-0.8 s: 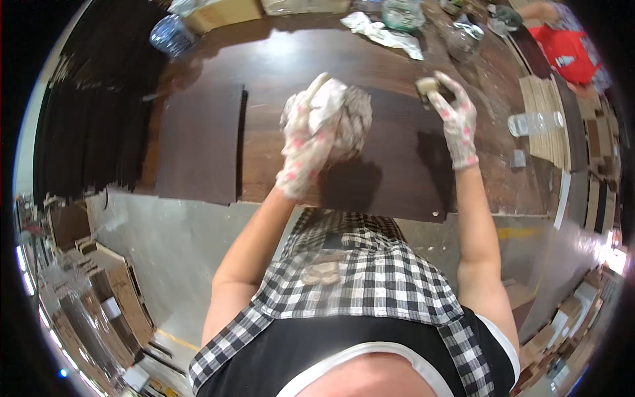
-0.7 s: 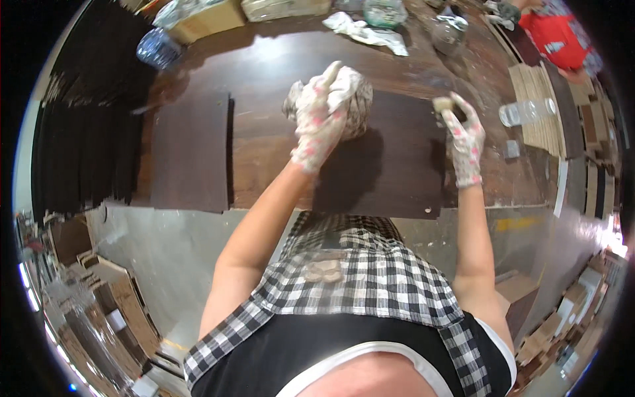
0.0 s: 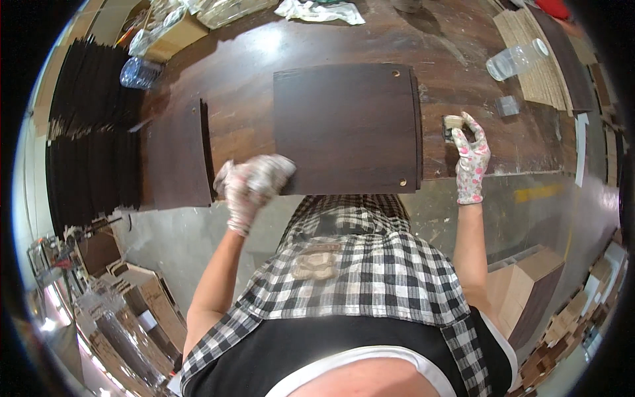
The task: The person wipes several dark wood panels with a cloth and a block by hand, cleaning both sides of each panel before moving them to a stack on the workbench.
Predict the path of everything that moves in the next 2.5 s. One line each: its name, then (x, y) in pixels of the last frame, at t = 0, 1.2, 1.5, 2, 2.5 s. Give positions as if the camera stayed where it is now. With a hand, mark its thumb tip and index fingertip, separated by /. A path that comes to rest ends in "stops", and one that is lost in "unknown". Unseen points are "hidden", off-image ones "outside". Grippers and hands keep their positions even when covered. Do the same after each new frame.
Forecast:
crumpled stained white cloth: (258, 179) (287, 187) (227, 212) (223, 206) (229, 193)
small tan block: (453, 126) (410, 87) (388, 72) (377, 95) (287, 181)
dark wood panel: (345, 129) (301, 142) (187, 167) (190, 161) (173, 183)
left hand: (267, 176)/(269, 164) (283, 188)/(284, 166) (224, 207)/(213, 193) (220, 206)/(215, 191) (230, 189)/(220, 172)
right hand: (457, 130)/(465, 114) (421, 85)/(417, 77) (389, 74)/(384, 64) (378, 94)/(371, 82) (288, 175)/(265, 146)

